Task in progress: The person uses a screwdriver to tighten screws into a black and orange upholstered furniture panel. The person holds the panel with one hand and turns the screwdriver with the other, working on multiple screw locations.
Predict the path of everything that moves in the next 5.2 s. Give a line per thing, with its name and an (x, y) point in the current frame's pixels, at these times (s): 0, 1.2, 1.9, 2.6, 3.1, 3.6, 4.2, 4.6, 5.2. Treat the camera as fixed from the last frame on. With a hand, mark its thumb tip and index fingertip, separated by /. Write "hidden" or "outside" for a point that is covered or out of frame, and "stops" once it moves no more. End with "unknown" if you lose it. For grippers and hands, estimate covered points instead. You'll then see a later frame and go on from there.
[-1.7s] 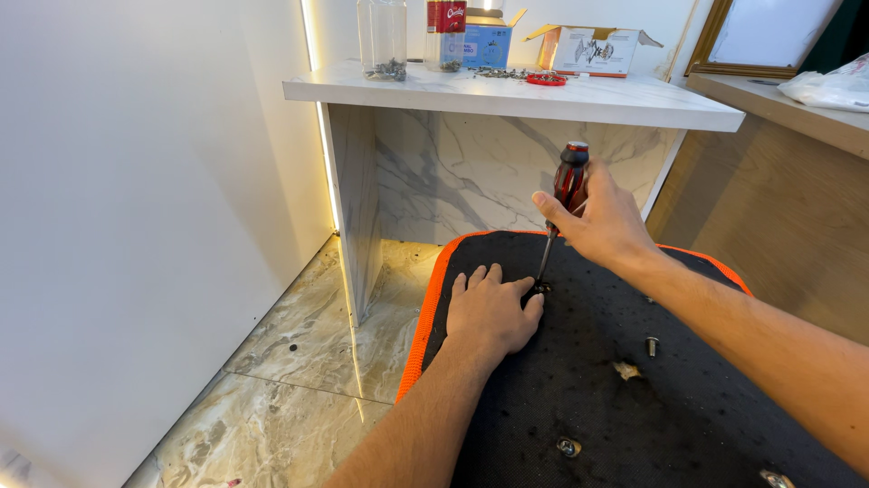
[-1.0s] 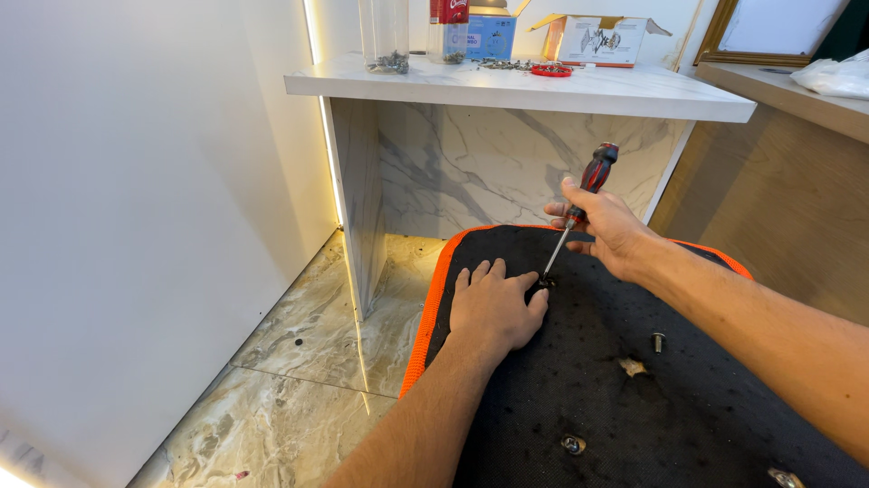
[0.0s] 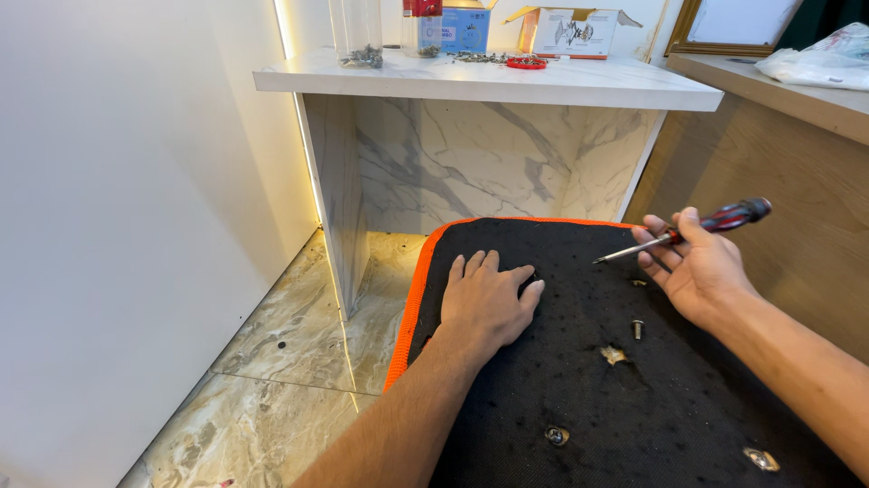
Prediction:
red and black screwdriver: (686, 230) (751, 272) (755, 283) (754, 286) (754, 284) (772, 270) (731, 207) (718, 205) (716, 206)
silver screw: (637, 329) hidden hidden hidden (661, 279) (661, 283) hidden hidden hidden
left hand: (540, 286)/(527, 267) (689, 264)/(676, 276) (678, 274)/(670, 274) (656, 268)/(658, 267) (671, 287)/(656, 275) (661, 285)/(655, 279) (641, 286)/(647, 265) (641, 286)/(647, 270) (640, 285)/(649, 272)
right hand: (690, 211)/(676, 222) (780, 266)/(767, 267) (784, 273)/(765, 274) (783, 275)/(759, 273) (782, 276)/(753, 268) (776, 259)/(757, 259) (719, 220)/(793, 142) (703, 215)/(774, 138) (702, 214)/(767, 143)

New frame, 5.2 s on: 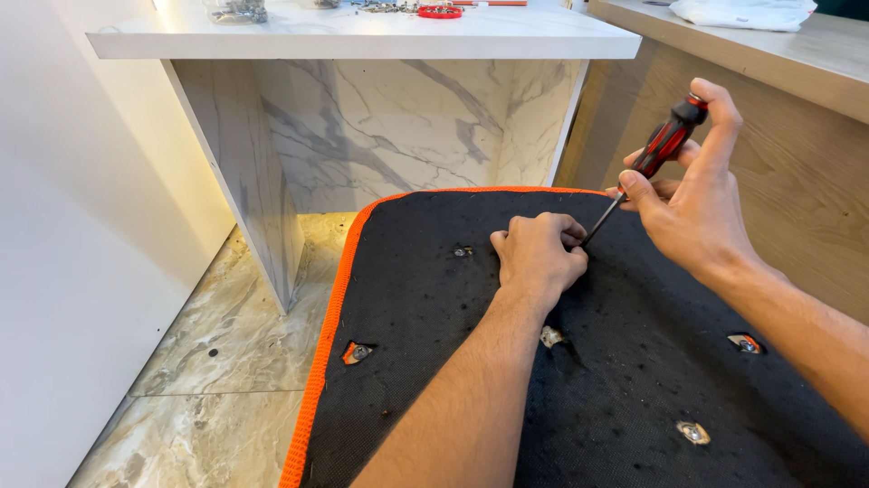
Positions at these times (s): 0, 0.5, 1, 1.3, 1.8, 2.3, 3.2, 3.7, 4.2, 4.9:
red and black screwdriver: (645, 165) (621, 171) (637, 160) (633, 160) (627, 163) (615, 162) (616, 165) (609, 162) stops
left hand: (574, 257)/(583, 241) (579, 252)/(580, 235) (573, 253)/(579, 239) (574, 258)/(581, 236) (575, 259)/(581, 237) (572, 259)/(574, 236) (570, 260)/(571, 234) (569, 260)/(570, 234) (569, 260)/(570, 240) (569, 260)/(564, 253)
right hand: (631, 175)/(694, 88) (606, 181)/(661, 93) (625, 171)/(682, 82) (620, 170)/(678, 81) (616, 171)/(667, 80) (603, 168)/(650, 80) (606, 170)/(652, 85) (602, 170)/(647, 82) (596, 157)/(631, 73) (589, 148)/(616, 72)

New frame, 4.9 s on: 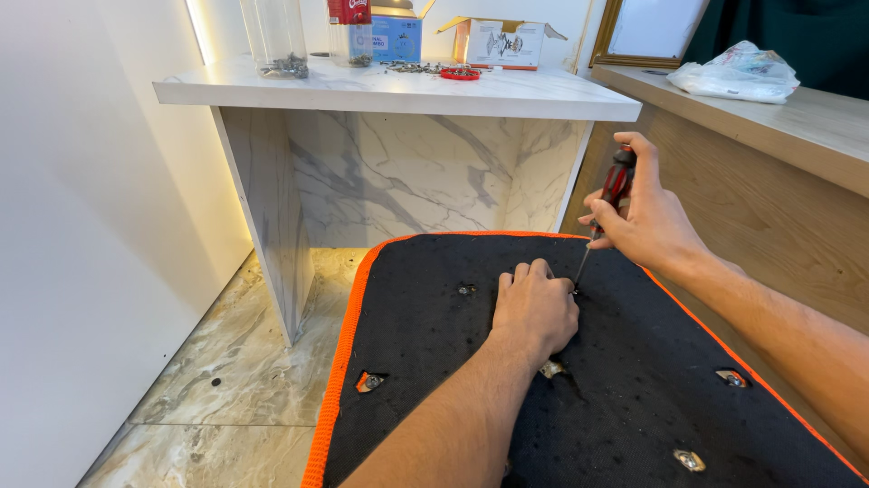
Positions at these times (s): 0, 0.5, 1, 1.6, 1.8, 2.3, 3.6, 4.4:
red and black screwdriver: (606, 209) (610, 212) (615, 215) (604, 213) (605, 212) (614, 217) (623, 221) (615, 220)
right hand: (592, 201)/(617, 135) (597, 212)/(637, 146) (612, 221)/(642, 155) (592, 215)/(607, 141) (600, 221)/(621, 148) (600, 205)/(624, 147) (614, 215)/(646, 158) (607, 219)/(626, 152)

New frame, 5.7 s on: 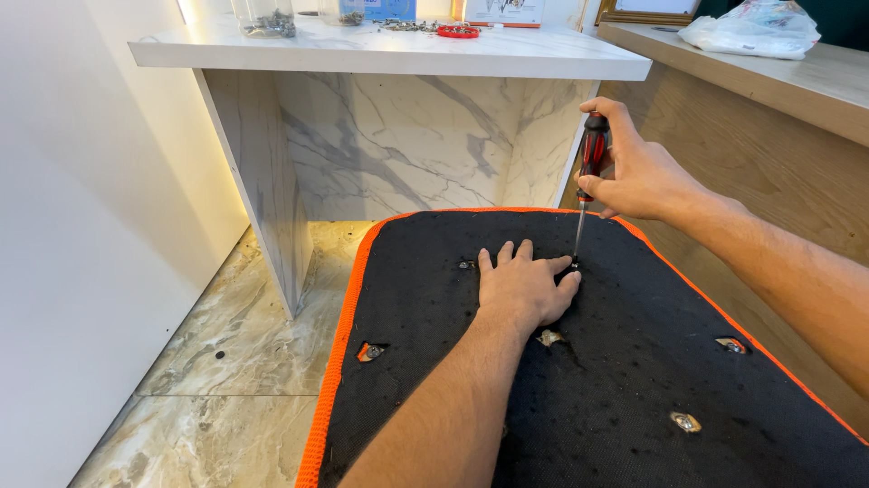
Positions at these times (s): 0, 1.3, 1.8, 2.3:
red and black screwdriver: (589, 182) (610, 182) (612, 186) (615, 188)
left hand: (577, 277)/(567, 259) (576, 282)/(547, 256) stops
right hand: (580, 183)/(593, 108) (603, 153)/(630, 117) (616, 135)/(607, 156) (641, 132)/(609, 151)

